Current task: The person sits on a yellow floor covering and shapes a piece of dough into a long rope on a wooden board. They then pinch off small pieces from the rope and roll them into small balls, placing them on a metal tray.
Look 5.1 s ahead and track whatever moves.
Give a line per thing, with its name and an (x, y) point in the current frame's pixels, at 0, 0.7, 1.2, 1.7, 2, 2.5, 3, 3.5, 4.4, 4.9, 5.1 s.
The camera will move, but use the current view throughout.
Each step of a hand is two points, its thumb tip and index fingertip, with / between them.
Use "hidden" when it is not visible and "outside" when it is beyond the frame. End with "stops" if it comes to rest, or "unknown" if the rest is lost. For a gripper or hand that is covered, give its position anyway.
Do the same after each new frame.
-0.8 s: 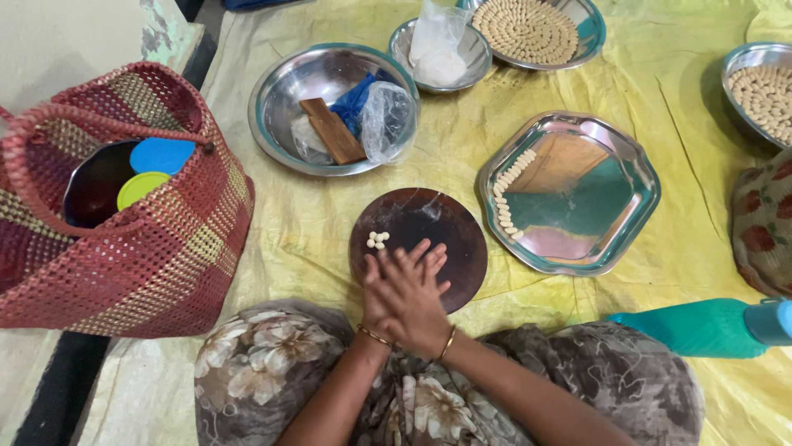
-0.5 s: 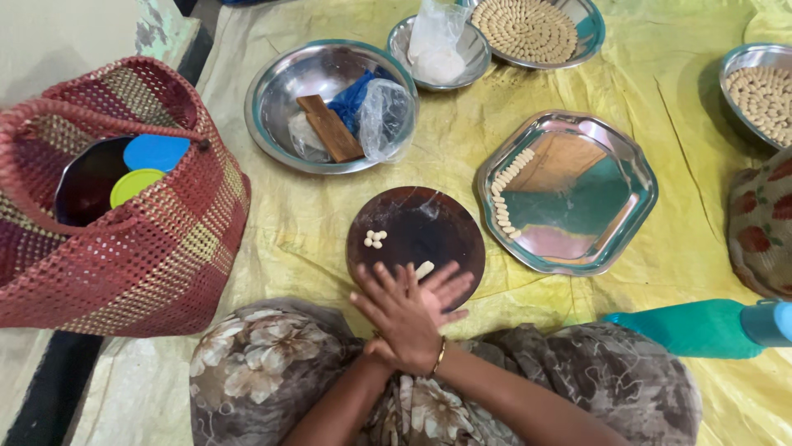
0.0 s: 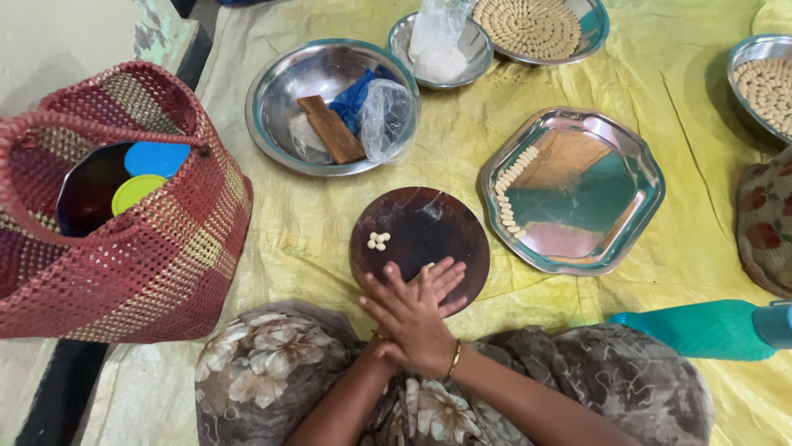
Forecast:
pale dough rope: (428, 268) (413, 280) (413, 280) (422, 273) (430, 269) (418, 254) (426, 267) (433, 267) (426, 264) (407, 275) (398, 272)
left hand: (391, 265)/(450, 258) (387, 253)/(377, 249) (383, 254)/(371, 236) (409, 261)/(402, 252) (430, 275)/(422, 267) (418, 259)/(412, 248) (422, 272)/(425, 275) (423, 270)/(427, 272) (424, 276)/(426, 252) (387, 244)/(425, 235) (385, 239)/(414, 228)
right hand: (368, 347)/(359, 290) (427, 264)/(430, 246) (428, 268)/(430, 252) (440, 261)/(438, 250) (444, 257)/(442, 247) (435, 258)/(434, 242) (428, 273)/(422, 262) (432, 273)/(430, 263) (460, 243)/(459, 234) (412, 284)/(410, 276) (407, 288)/(399, 274)

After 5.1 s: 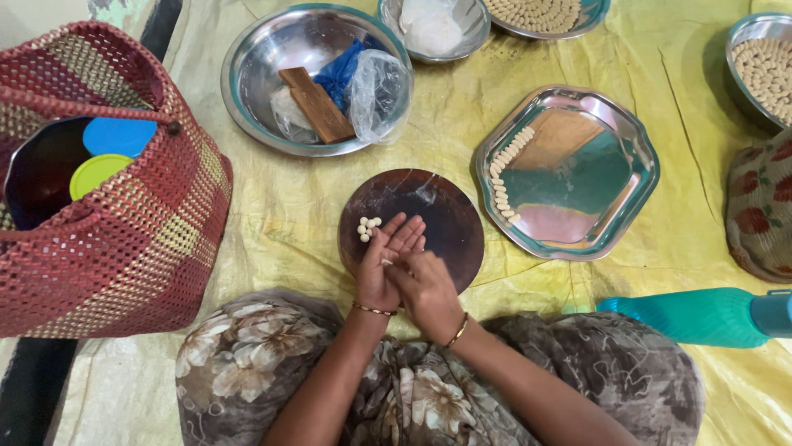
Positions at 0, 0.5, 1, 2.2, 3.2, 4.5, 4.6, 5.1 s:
pale dough rope: (387, 263) hidden hidden (411, 257) (407, 263) (407, 264) (409, 263) (410, 250)
left hand: (372, 228)/(403, 215) (392, 254)/(434, 231) (431, 279)/(435, 238) (390, 260)/(446, 246) (396, 251)/(396, 255) (385, 237)/(370, 227) (405, 247)/(392, 239) (410, 254)/(412, 254)
right hand: (397, 280)/(389, 266) (408, 281)/(399, 234) (393, 305)/(384, 247) (363, 330)/(358, 266) (431, 239)/(437, 224) (426, 251)/(429, 238) (430, 248)/(430, 237) (428, 261)/(421, 228)

